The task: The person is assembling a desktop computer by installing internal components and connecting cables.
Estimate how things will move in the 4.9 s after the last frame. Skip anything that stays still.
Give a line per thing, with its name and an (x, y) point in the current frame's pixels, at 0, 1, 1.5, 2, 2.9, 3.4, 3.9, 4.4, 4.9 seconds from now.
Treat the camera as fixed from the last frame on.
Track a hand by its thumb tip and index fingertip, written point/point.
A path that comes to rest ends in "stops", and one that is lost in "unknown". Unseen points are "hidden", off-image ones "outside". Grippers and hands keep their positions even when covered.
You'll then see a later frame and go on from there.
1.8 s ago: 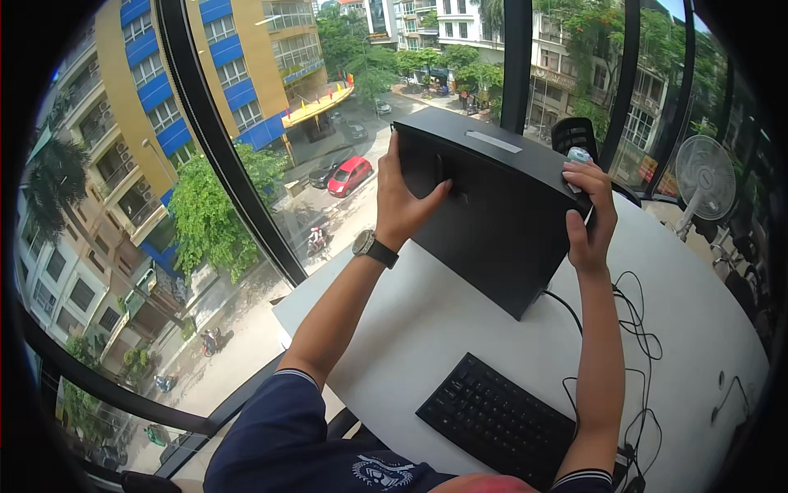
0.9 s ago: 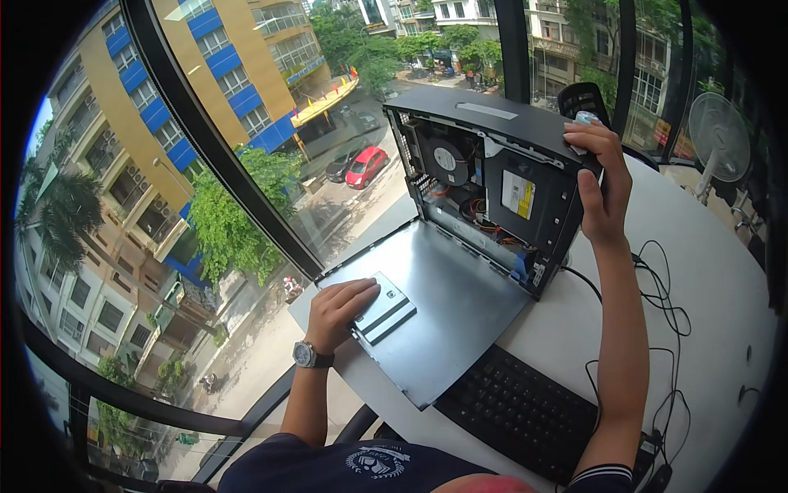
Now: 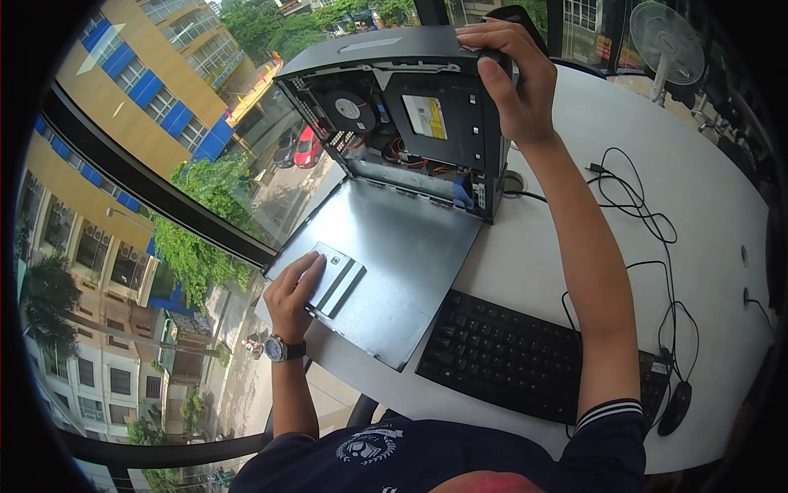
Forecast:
computer side panel: (376, 265) (388, 262) (389, 262) (384, 262) (370, 299) stops
black optical drive with yellow label: (437, 120) (437, 120) (437, 120) (437, 120) (437, 120) (437, 120) (437, 120) (422, 121) (404, 165)
left hand: (316, 278)/(323, 260) (306, 275)/(317, 257) (307, 283)/(321, 261) (330, 320)/(327, 267) (369, 203)/(357, 175) (369, 158)/(353, 163) (412, 126)/(379, 116) (399, 124)/(366, 126) (386, 195)/(381, 183)
right hand: (480, 63)/(465, 42) (479, 56)/(478, 42) (466, 63)/(470, 46) (469, 67)/(465, 45) (474, 65)/(465, 45) (469, 68)/(464, 47) (469, 69)/(464, 47) (466, 70)/(462, 46) (463, 69)/(462, 45)

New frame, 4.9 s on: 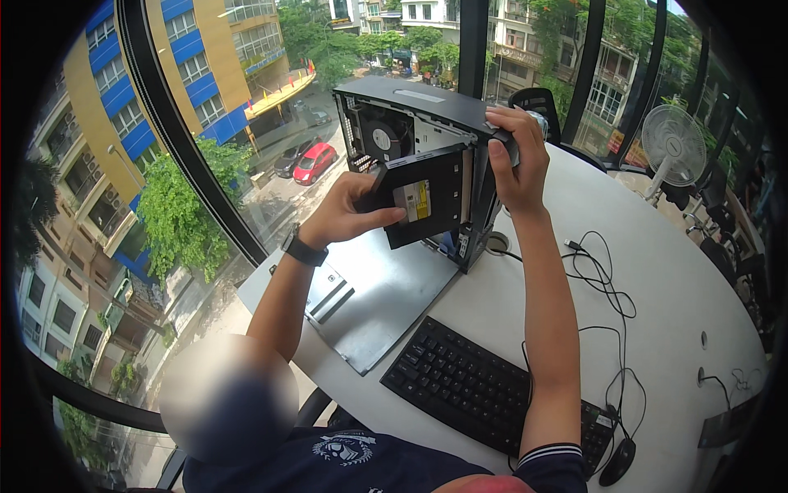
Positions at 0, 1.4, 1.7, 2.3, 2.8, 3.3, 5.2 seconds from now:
black optical drive with yellow label: (425, 197) (399, 281) stops
silver metal drive cage: (437, 138) (437, 138) (444, 169) (427, 220) (404, 270) (409, 270) (401, 271)
left hand: (397, 220)/(393, 210) (416, 233)/(411, 208) (440, 218)/(444, 200) (390, 260)/(396, 249) (384, 301)/(378, 294) (384, 302)/(388, 290) (448, 102)/(448, 99)
right hand: (488, 139)/(493, 120) (488, 138)/(492, 119) (488, 138)/(492, 119) (489, 136)/(493, 118) (501, 132)/(492, 111) (499, 134)/(492, 112) (515, 133)/(504, 109)

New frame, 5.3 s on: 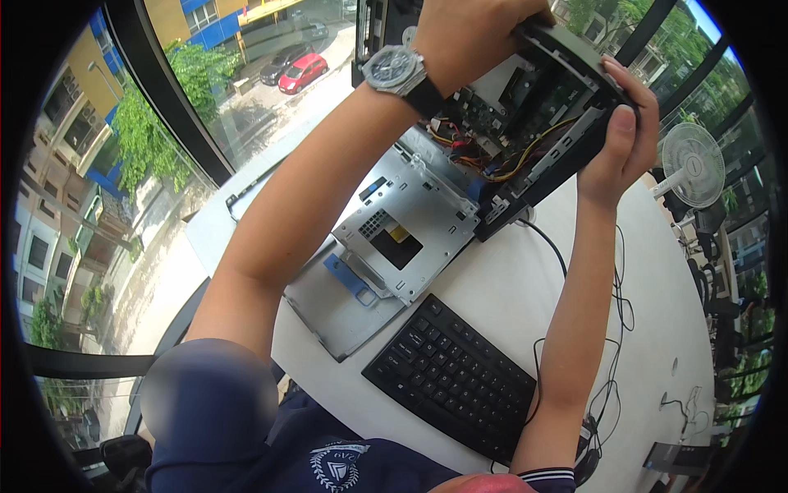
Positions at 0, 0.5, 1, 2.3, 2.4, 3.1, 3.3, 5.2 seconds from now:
RAM stick: hidden hidden hidden (407, 205) (406, 216) (414, 242) stops
left hand: (541, 29)/(542, 21) (488, 151)/(473, 140) (491, 145)/(469, 145) (382, 187)/(350, 209) (372, 195)/(332, 212) (356, 173)/(303, 185) (346, 171)/(295, 184) unknown
right hand: (626, 105)/(613, 68) (601, 99)/(604, 73) (598, 95)/(600, 72) (598, 92)/(603, 75) (569, 82)/(585, 67) (513, 58)/(533, 47) (514, 61)/(536, 52) outside

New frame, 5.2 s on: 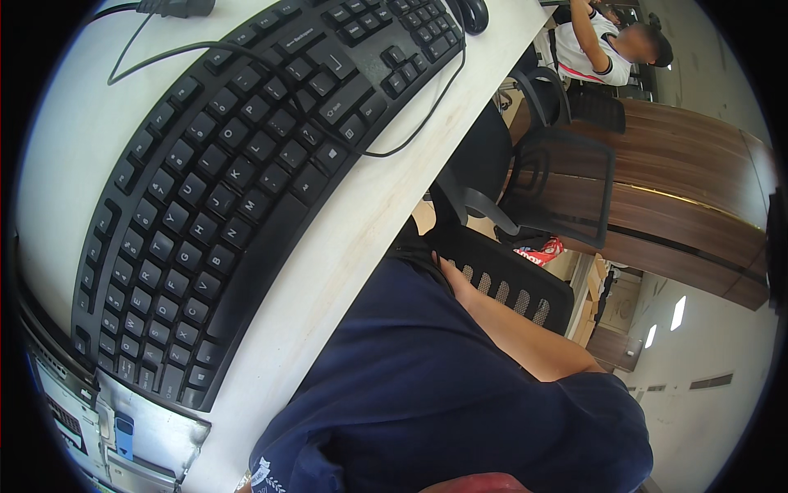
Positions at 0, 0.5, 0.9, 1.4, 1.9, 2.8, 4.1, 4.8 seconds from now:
right hand: (434, 250)/(410, 264) (433, 250)/(407, 266) (435, 254)/(410, 270) (331, 30)/(353, 50) unknown

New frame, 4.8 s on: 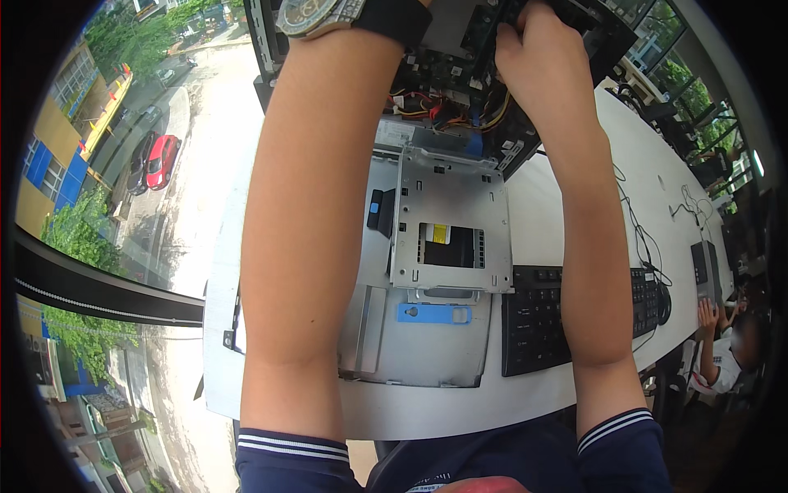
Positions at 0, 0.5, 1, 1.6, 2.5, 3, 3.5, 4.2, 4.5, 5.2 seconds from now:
silver metal drive cage: (452, 226) (452, 226) (452, 226) (452, 226) (452, 226) (452, 226) (452, 226) (452, 226) (452, 226) (480, 170)
left hand: outside outside outside outside outside outside outside (215, 291)/(190, 247) (418, 298)/(371, 177) (456, 279)/(419, 95)
right hand: (517, 33)/(527, 31) (513, 28)/(526, 26) (510, 29)/(520, 21) (479, 25)/(487, 31) (475, 37)/(478, 29) (454, 55)/(455, 58) (473, 155)/(469, 131) (662, 266)/(666, 265) (608, 240)/(611, 230) (536, 169)/(526, 177)

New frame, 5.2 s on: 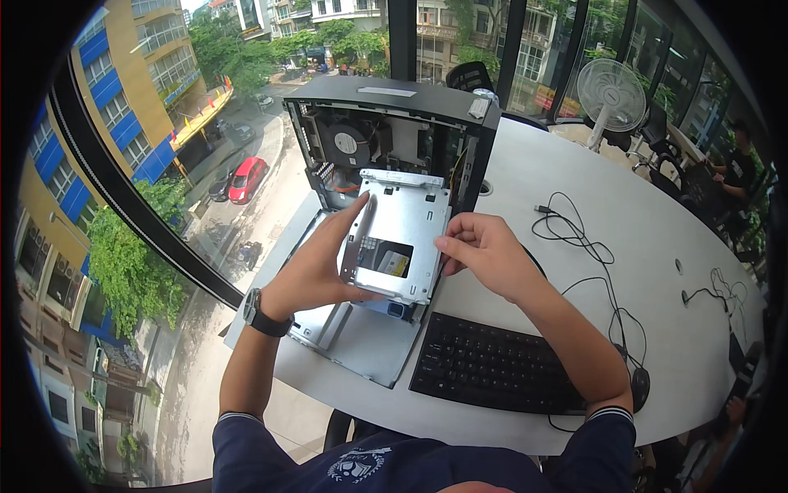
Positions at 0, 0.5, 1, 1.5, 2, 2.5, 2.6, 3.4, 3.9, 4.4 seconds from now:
silver metal drive cage: (396, 239) (413, 186) (417, 183) (416, 182) (422, 178) (428, 164) (427, 165) (421, 161) stops
left hand: (376, 300)/(364, 196) (393, 251)/(387, 150) (392, 240)/(403, 157) (389, 238)/(404, 162) (402, 232)/(408, 151) (407, 218)/(416, 137) (408, 218)/(415, 136) (398, 326)/(419, 262) (394, 326)/(421, 257) (390, 317)/(415, 249)
right hand: (440, 241)/(442, 248) (457, 193)/(457, 199) (458, 189)/(460, 194) (459, 188)/(458, 192) (468, 178)/(501, 147) (445, 189)/(476, 145) (445, 188)/(475, 146) (441, 223)/(476, 173) (460, 225)/(474, 175) (460, 223)/(471, 175)

